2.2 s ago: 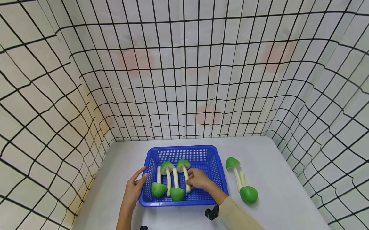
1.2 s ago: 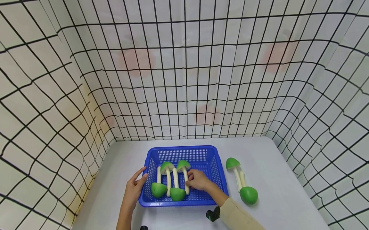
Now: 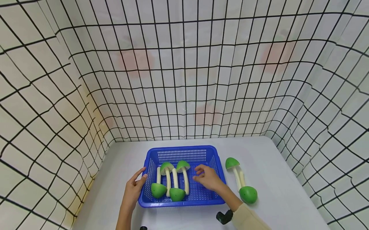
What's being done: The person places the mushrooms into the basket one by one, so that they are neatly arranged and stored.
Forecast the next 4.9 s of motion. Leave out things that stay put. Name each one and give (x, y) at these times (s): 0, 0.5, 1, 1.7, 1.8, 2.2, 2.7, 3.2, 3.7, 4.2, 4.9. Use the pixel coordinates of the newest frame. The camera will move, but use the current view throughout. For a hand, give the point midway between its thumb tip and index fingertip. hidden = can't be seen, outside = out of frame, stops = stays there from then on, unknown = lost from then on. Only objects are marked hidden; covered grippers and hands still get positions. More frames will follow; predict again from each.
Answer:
right hand: (197, 174) (202, 171) (208, 169) (221, 165) (222, 165) (228, 165) (233, 166) (238, 169) (241, 172) (242, 176) (245, 179)

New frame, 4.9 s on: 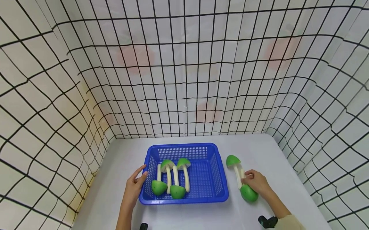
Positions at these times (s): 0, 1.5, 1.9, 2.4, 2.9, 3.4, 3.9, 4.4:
green-capped toy mushroom: (247, 187) (246, 180) (242, 177) (238, 173) (232, 170) (229, 169) (224, 169) (216, 169)
right hand: (246, 177) (247, 167) (243, 163) (238, 159) (233, 156) (229, 155) (225, 155) (218, 155)

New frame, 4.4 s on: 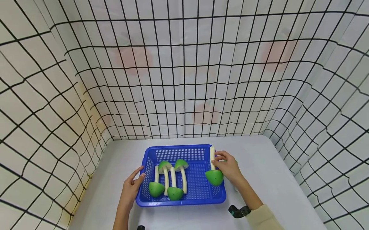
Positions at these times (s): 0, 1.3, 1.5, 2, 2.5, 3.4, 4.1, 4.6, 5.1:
green-capped toy mushroom: (213, 170) (200, 177) (199, 177) (196, 181) (194, 184) stops
right hand: (215, 157) (202, 163) (201, 164) (198, 168) (196, 172) (194, 174) (193, 176) (193, 176) (197, 169)

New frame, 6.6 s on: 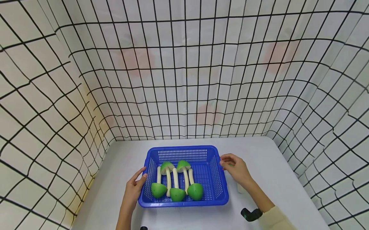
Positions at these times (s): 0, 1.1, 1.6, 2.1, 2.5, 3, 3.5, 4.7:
green-capped toy mushroom: (240, 188) (240, 188) (240, 188) (240, 188) (240, 170) (240, 171) (240, 171) (249, 172)
right hand: (222, 159) (239, 164) (243, 167) (241, 173) (240, 176) (239, 176) (240, 176) (243, 171)

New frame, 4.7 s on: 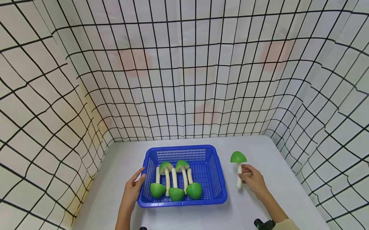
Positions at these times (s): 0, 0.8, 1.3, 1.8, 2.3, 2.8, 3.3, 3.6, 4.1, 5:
green-capped toy mushroom: (239, 167) (236, 161) (231, 158) (223, 159) (214, 160) (208, 161) (204, 161) (201, 162) (199, 166) (199, 168)
right hand: (241, 170) (238, 164) (233, 161) (226, 161) (217, 163) (212, 164) (207, 164) (205, 165) (203, 169) (203, 172)

